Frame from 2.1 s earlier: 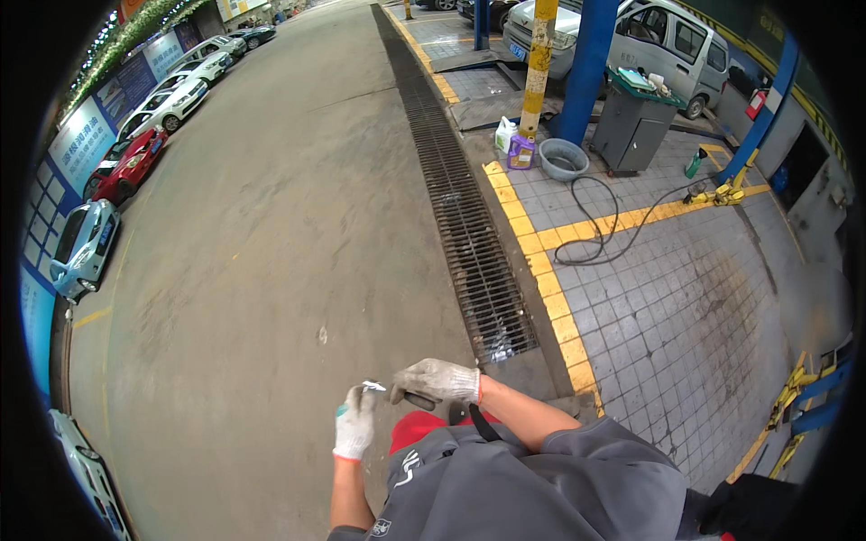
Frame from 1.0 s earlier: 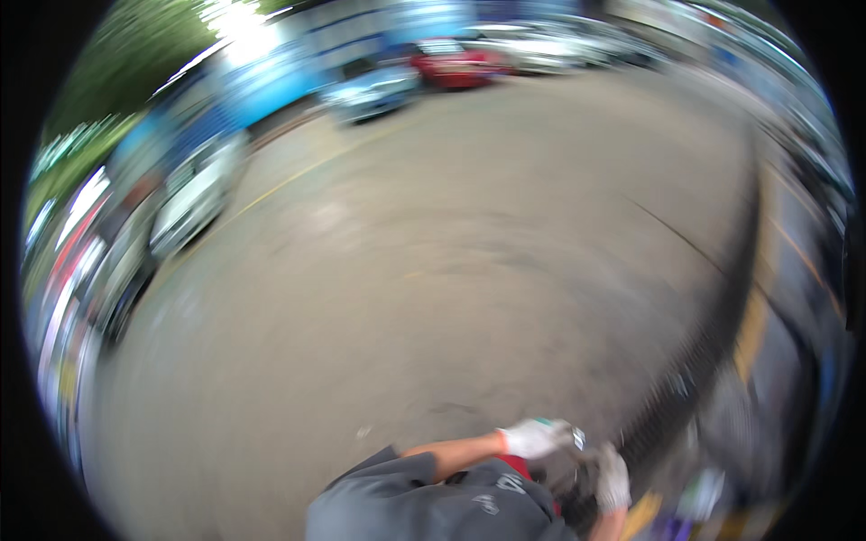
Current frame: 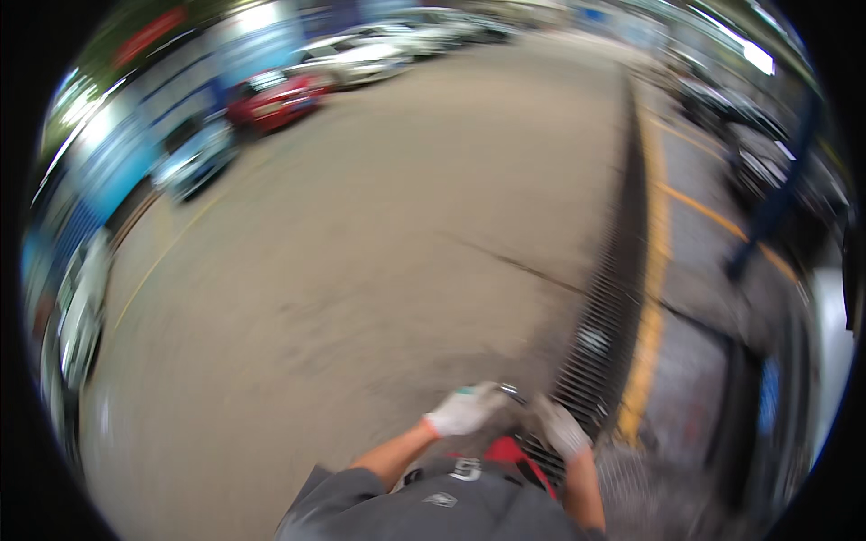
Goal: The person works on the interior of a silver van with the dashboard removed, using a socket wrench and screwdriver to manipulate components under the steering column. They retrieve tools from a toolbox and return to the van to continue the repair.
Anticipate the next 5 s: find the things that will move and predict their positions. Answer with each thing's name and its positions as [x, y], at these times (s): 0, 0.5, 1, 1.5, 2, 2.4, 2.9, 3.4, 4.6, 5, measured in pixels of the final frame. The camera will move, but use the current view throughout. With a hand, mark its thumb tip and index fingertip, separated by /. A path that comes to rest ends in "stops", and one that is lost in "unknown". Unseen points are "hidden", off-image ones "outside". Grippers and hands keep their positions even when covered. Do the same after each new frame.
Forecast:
ratchet socket wrench with dark handle: [516, 396] [579, 243] [648, 157] [659, 144] [700, 139] [712, 141] [738, 148] [769, 170] [820, 223] [832, 246]
left hand: [498, 408]/[498, 396] [580, 248]/[576, 251] [644, 155]/[641, 160] [656, 144]/[653, 148] [698, 136]/[696, 137] [707, 144]/[708, 146] [735, 145]/[735, 147] [765, 170]/[765, 173] [820, 224]/[818, 226] [832, 244]/[831, 245]
right hand: [529, 410]/[522, 412] [590, 227]/[579, 231] [659, 152]/[650, 165] [662, 133]/[657, 140] [703, 140]/[698, 144] [717, 133]/[712, 137] [742, 147]/[737, 152] [774, 163]/[770, 165] [824, 221]/[820, 221] [832, 246]/[831, 248]

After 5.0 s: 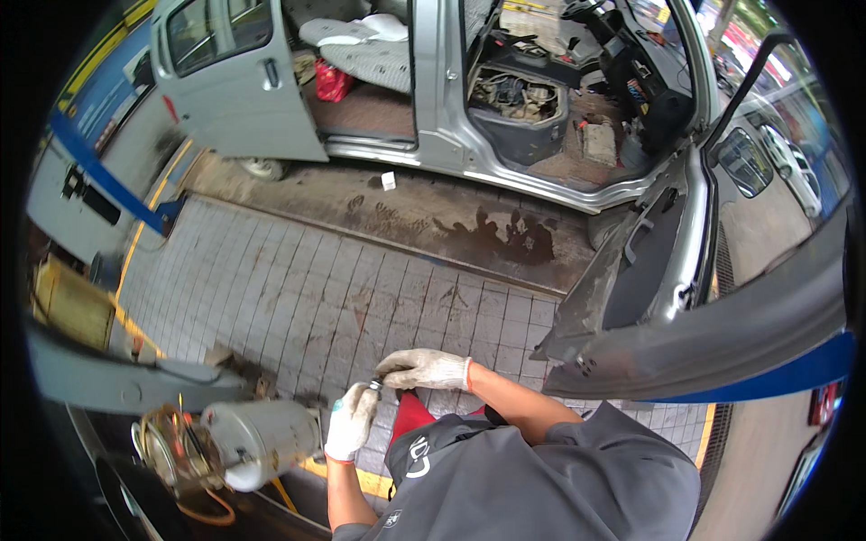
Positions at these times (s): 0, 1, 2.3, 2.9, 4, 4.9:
ratchet socket wrench with dark handle: [377, 385] [489, 173] [581, 160] hidden hidden hidden
left hand: [373, 392]/[375, 396] [485, 152]/[488, 154] [520, 120]/[516, 120] [498, 100]/[492, 99] [495, 88]/[494, 86] [494, 90]/[492, 88]
right hand: [388, 374]/[383, 375] [496, 159]/[489, 168] [580, 155]/[582, 159] [563, 107]/[564, 104] stops

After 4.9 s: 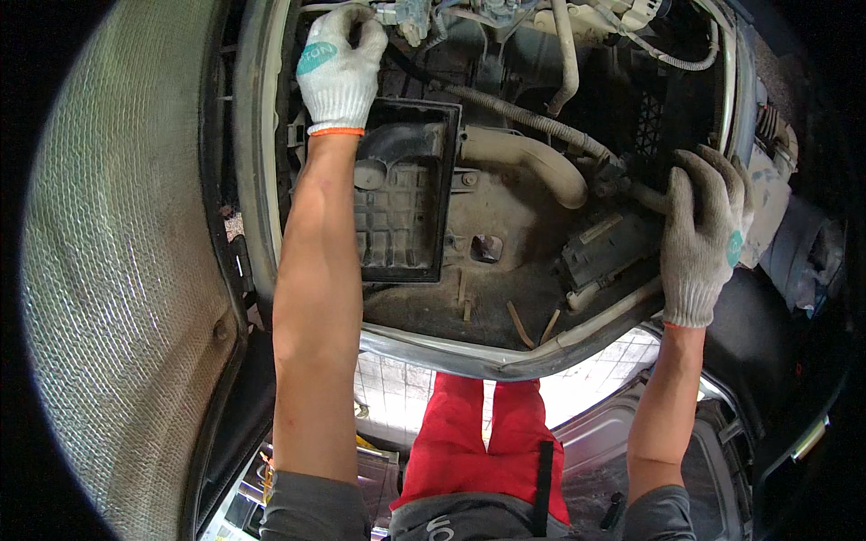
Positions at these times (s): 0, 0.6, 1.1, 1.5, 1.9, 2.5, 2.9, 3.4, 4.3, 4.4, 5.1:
grey rubber fuel hose: hidden hidden hidden hidden outside outside outside outside [331, 2] [337, 4] [359, 1]
left hand: [367, 23]/[355, 15] [370, 23]/[350, 16] [355, 18]/[364, 10] [349, 17]/[353, 12] [335, 36]/[347, 29] [305, 44]/[312, 44] [300, 44]/[308, 43] [306, 42]/[316, 44] [312, 41]/[324, 44] [315, 43]/[326, 47] [326, 42]/[338, 46]
right hand: [679, 178]/[688, 157] [679, 177]/[687, 159] [676, 174]/[683, 156] [674, 175]/[683, 158] [661, 178]/[674, 167] [642, 175]/[657, 160] [641, 178]/[661, 165] [640, 177]/[662, 166] [644, 176]/[661, 167] [644, 174]/[660, 165] [643, 171]/[657, 160]

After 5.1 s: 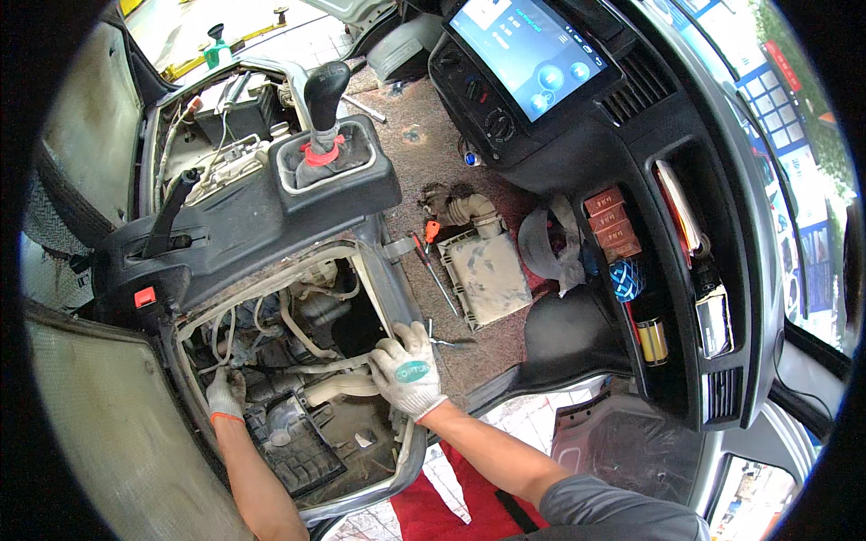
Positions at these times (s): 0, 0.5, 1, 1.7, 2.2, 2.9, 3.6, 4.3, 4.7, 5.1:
grey rubber fuel hose: [216, 333] [217, 335] [213, 348] [215, 342] [216, 337] [223, 342] [222, 350] [215, 342] [216, 330] [206, 336]
left hand: [216, 366]/[223, 367] [224, 370]/[230, 366] [227, 378]/[231, 370] [214, 350]/[222, 344] [220, 373]/[230, 367] [227, 377]/[236, 372] [229, 381]/[236, 376] [227, 379]/[227, 371] [228, 372]/[230, 366] [214, 378]/[219, 374]
right hand: [373, 366]/[375, 356] [375, 367]/[375, 354] [372, 365]/[374, 356] [398, 397]/[406, 387] [445, 327]/[442, 304] outside outside [418, 224]/[422, 202] [359, 385]/[346, 372] [472, 324]/[477, 311]

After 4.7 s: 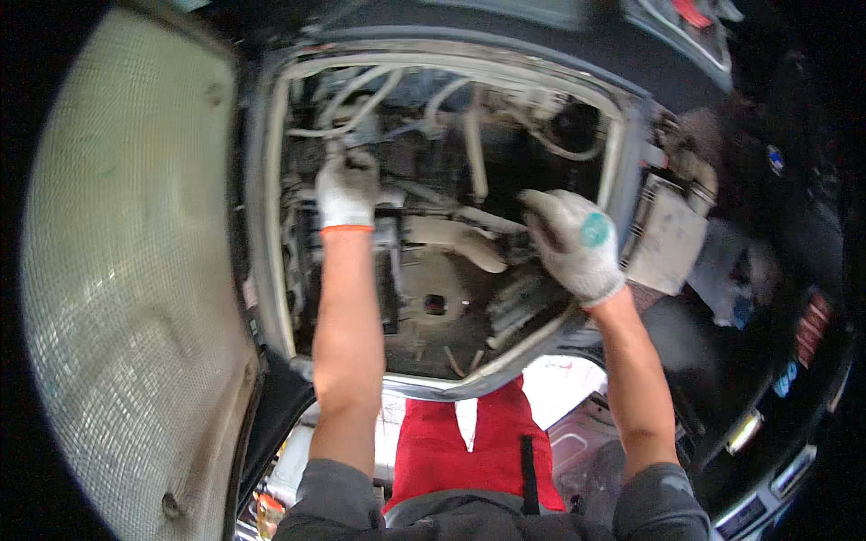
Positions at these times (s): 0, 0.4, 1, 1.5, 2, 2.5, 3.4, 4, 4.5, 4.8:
stubby orange screwdriver: [648, 150] [648, 150] [675, 153] [700, 157] [393, 194] [372, 166] stops
grey rubber fuel hose: [338, 97] [317, 104] [326, 100] [327, 101] [328, 96] [322, 109] [321, 108] [321, 100] stops
left hand: [329, 150]/[337, 144] [306, 154]/[314, 152] [313, 147]/[320, 146] [317, 143]/[326, 145] [320, 139]/[325, 140] [323, 143]/[332, 139] [318, 141]/[329, 139] [316, 141]/[323, 138] [313, 141]/[320, 139] [309, 144]/[322, 135]
right hand: [532, 221]/[526, 198] [641, 225]/[646, 215] [637, 141]/[652, 148] [702, 150]/[700, 149] [395, 200]/[408, 173] [365, 167]/[373, 165] [365, 168]/[377, 152] [363, 172]/[374, 157] stops

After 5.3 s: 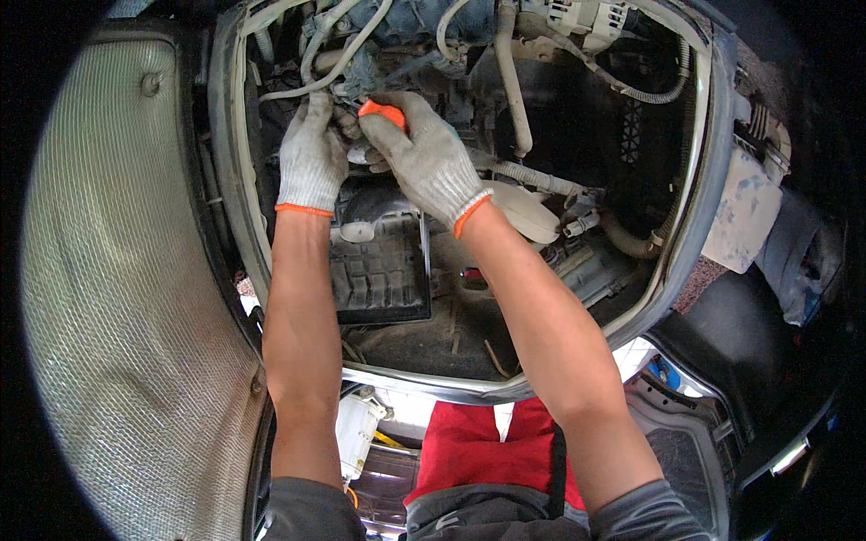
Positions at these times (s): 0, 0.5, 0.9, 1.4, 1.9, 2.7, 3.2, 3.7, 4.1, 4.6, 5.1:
stubby orange screwdriver: [379, 114] [366, 123] [379, 114] [524, 268] [685, 264] [647, 208] [644, 209] [653, 201] [650, 203] [650, 201] [643, 201]
grey rubber fuel hose: [315, 43] [309, 40] [300, 35] [310, 33] [388, 49] [416, 40] [414, 49] [361, 51] [346, 56] [372, 44] [333, 45]
left hand: [315, 91]/[327, 87] [292, 93]/[302, 86] [293, 100]/[307, 88] [295, 68]/[312, 68] [434, 116]/[446, 119] [533, 40]/[553, 62] [529, 55]/[542, 81] [450, 61]/[445, 112] [377, 88]/[398, 93] [466, 41]/[469, 54] [394, 32]/[399, 40]
right hand: [360, 125]/[382, 103] [353, 128]/[370, 118] [368, 117]/[382, 117] [523, 285]/[523, 242] [680, 260]/[693, 247] [641, 210]/[656, 194] [636, 213]/[656, 193] [641, 225]/[655, 206] [636, 225]/[642, 212] [630, 223]/[642, 209] [622, 224]/[634, 211]

